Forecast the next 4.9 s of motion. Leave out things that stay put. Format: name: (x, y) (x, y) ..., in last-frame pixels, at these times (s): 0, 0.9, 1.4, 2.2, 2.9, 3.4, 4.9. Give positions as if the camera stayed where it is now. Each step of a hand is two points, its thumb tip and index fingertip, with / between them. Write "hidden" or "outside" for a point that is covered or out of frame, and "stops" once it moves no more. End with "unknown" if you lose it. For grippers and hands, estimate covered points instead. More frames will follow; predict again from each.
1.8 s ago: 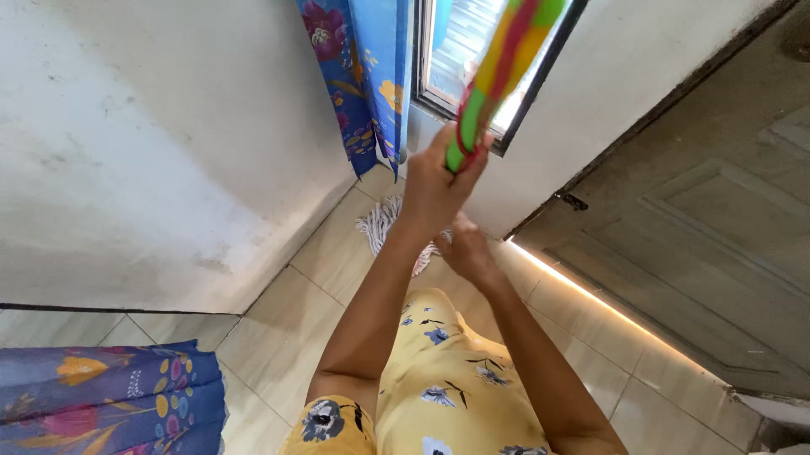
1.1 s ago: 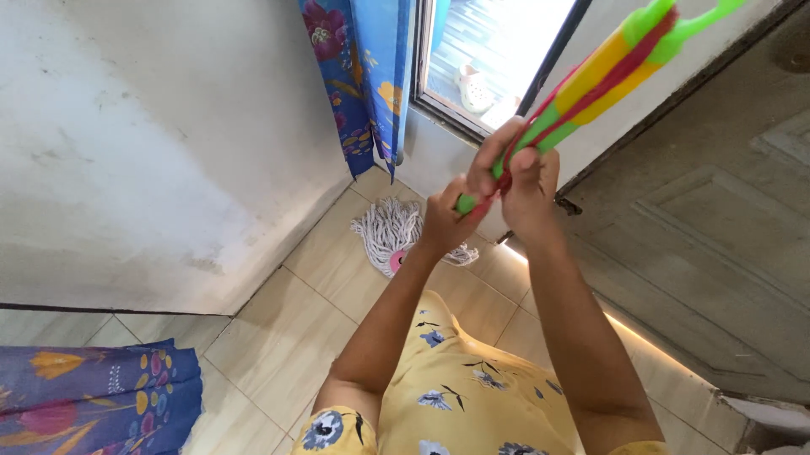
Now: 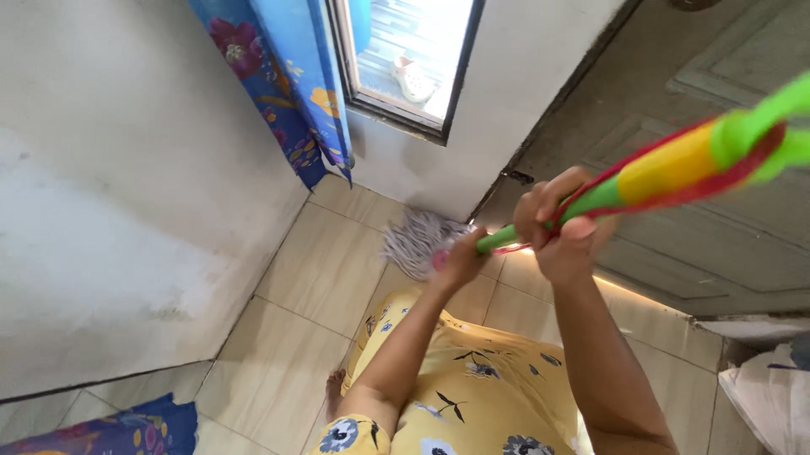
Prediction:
green-handled string mop: (494, 239) (547, 273) (517, 246) (464, 225) (520, 255) (475, 239) (472, 236)
left hand: (494, 247)/(488, 239) (546, 286)/(543, 273) (503, 253)/(500, 248) (467, 232)/(457, 227) (523, 266)/(515, 259) (477, 250)/(469, 242) (471, 245)/(466, 235)
right hand: (585, 236)/(552, 211) (614, 239)/(590, 235) (689, 250)/(625, 236) (486, 187)/(472, 186) (552, 195)/(535, 191) (511, 206)/(490, 198) (514, 231)/(500, 217)

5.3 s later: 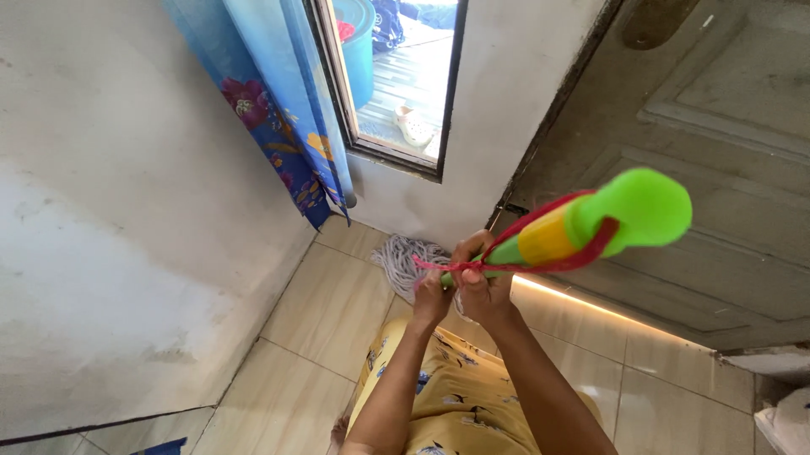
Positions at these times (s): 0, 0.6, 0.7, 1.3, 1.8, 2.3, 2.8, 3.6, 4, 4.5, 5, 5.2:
green-handled string mop: (449, 278) (485, 290) (474, 285) (437, 272) (491, 282) (508, 258) (466, 285) (458, 255) (498, 250) (496, 267) (462, 258) (447, 259)
left hand: (455, 282)/(448, 273) (487, 300)/(477, 293) (476, 295)/(467, 287) (438, 278)/(428, 269) (500, 289)/(492, 278) (517, 313)/(511, 305) (472, 293)/(467, 282) (453, 260)/(443, 250) (492, 255)/(487, 238) (504, 276)/(494, 256) (457, 295)/(451, 277) (437, 282)/(429, 270)
right hand: (469, 274)/(463, 261) (541, 259)/(519, 245) (537, 268)/(515, 254) (485, 264)/(473, 252) (504, 247)/(498, 242) (488, 248)/(493, 244) (481, 264)/(474, 250) (548, 232)/(539, 219) (624, 211)/(624, 194) (484, 221)/(491, 235) (438, 245)/(449, 261) (421, 247)/(429, 256)

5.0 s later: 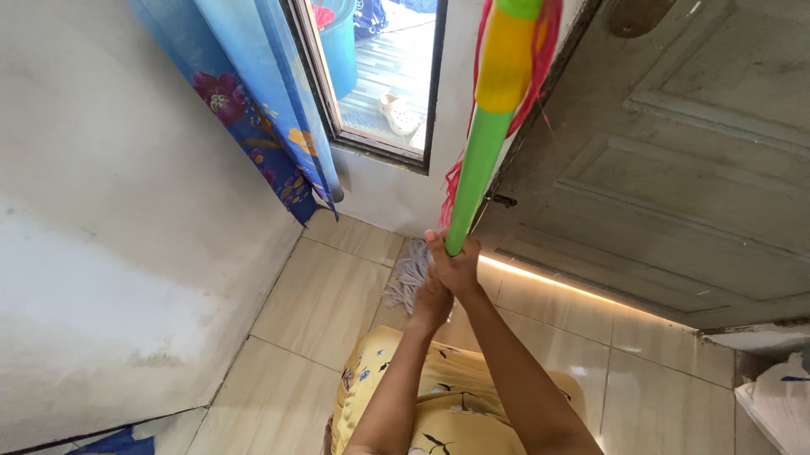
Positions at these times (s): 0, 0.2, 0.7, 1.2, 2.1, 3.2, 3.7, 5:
green-handled string mop: (453, 246) (438, 248) (449, 239) (487, 250) (439, 239) (481, 291) (412, 273) (438, 259)
left hand: (449, 284)/(443, 265) (428, 271)/(420, 259) (444, 267)/(439, 250) (497, 285)/(498, 260) (440, 276)/(433, 264) (480, 305)/(476, 295) (412, 284)/(402, 277) (448, 270)/(452, 260)
right hand: (429, 234)/(441, 250) (412, 235)/(420, 245) (428, 218)/(435, 235) (469, 234)/(472, 234) (416, 223)/(426, 239) (488, 248)/(491, 257) (416, 265)/(422, 249) (431, 266)/(442, 247)

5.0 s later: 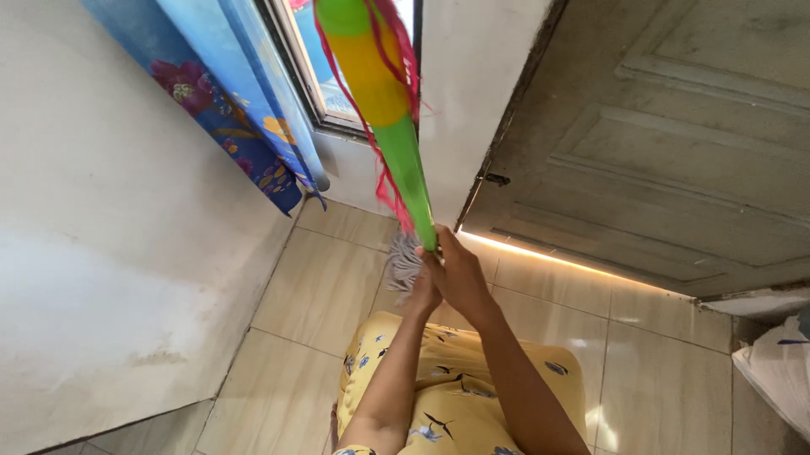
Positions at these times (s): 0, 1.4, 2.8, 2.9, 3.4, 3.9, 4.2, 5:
green-handled string mop: (428, 243) (453, 252) (421, 250) (434, 251) (460, 266) (441, 227) (435, 223) (463, 256)
left hand: (440, 253)/(444, 243) (445, 207)/(451, 210) (423, 188)/(432, 185) (429, 186)/(443, 182) (446, 222)/(465, 227) (461, 225)/(465, 194) (456, 217)/(453, 200) (460, 201)/(477, 200)
right hand: (417, 250)/(428, 231) (443, 267)/(455, 252) (414, 261)/(420, 245) (425, 261)/(436, 244) (447, 285)/(456, 273) (403, 284)/(406, 278) (404, 279)/(408, 276) (455, 274)/(468, 258)

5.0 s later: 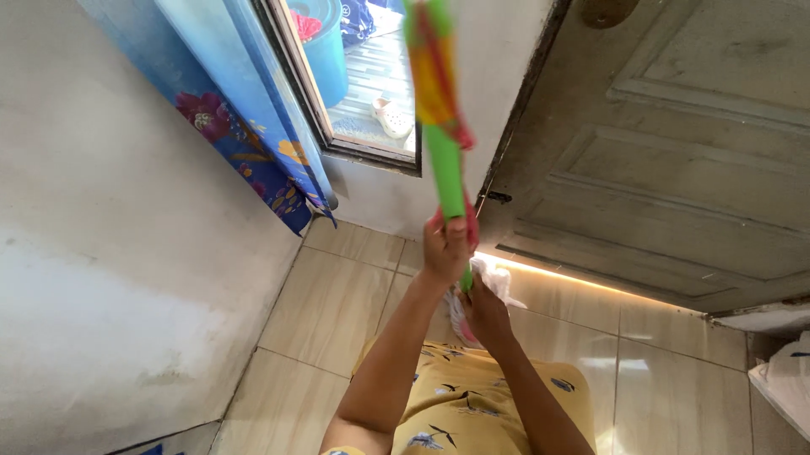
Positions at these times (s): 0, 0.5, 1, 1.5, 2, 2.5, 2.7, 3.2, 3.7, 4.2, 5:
green-handled string mop: (464, 274) (446, 288) (422, 258) (452, 289) (437, 260) (415, 232) (420, 232) (471, 263) (468, 272) (420, 254) (435, 266)
left hand: (457, 221)/(475, 220) (442, 241)/(448, 244) (437, 253)/(434, 238) (440, 235)/(450, 237) (486, 258)/(472, 245) (439, 212)/(426, 212) (447, 213)/(433, 220) (483, 220)/(475, 230) (468, 225)/(466, 244) (443, 233)/(429, 229) (429, 204)/(420, 219)
right hand: (458, 293)/(471, 277) (452, 301)/(462, 282) (434, 303)/(442, 282) (443, 305)/(452, 284) (413, 276)/(414, 259) (400, 268)/(398, 259) (414, 268)/(414, 253) (464, 275)/(476, 263) (464, 284)/(473, 270) (404, 293)/(408, 275) (433, 284)/(442, 270)

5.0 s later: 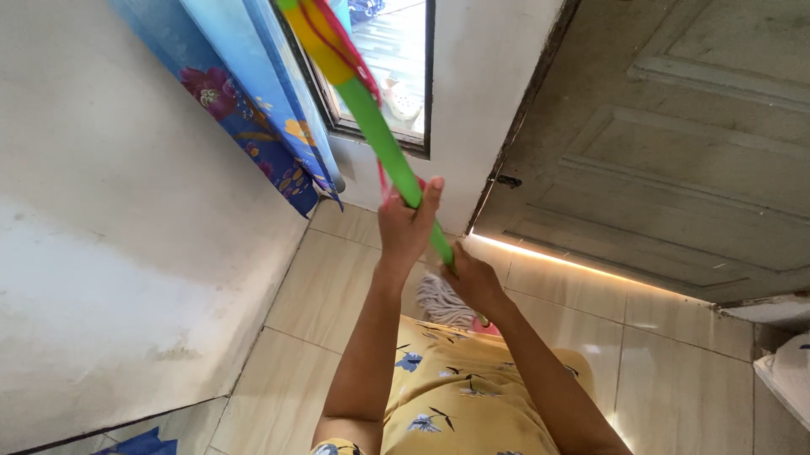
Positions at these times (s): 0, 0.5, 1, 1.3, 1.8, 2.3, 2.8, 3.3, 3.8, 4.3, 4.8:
green-handled string mop: (442, 246) (479, 249) (468, 253) (455, 221) (478, 234) (462, 237) (423, 259) (462, 271) (461, 250) (438, 253) (449, 276)
left hand: (439, 181)/(428, 197) (472, 288)/(477, 266) (460, 267)/(455, 259) (446, 227)/(441, 216) (477, 249)/(468, 236) (440, 250)/(450, 234) (403, 199)/(399, 202) (419, 226)/(433, 240) (488, 233)/(479, 229) (474, 242)/(449, 237) (444, 210)/(440, 212)
right hand: (439, 265)/(449, 251) (469, 260)/(482, 250) (464, 244)/(471, 237) (483, 210)/(487, 204) (483, 213)/(500, 200) (453, 235)/(462, 214) (418, 271)/(425, 251) (458, 282)/(466, 272) (442, 299)/(449, 276) (392, 301)/(386, 290) (441, 289)/(446, 261)

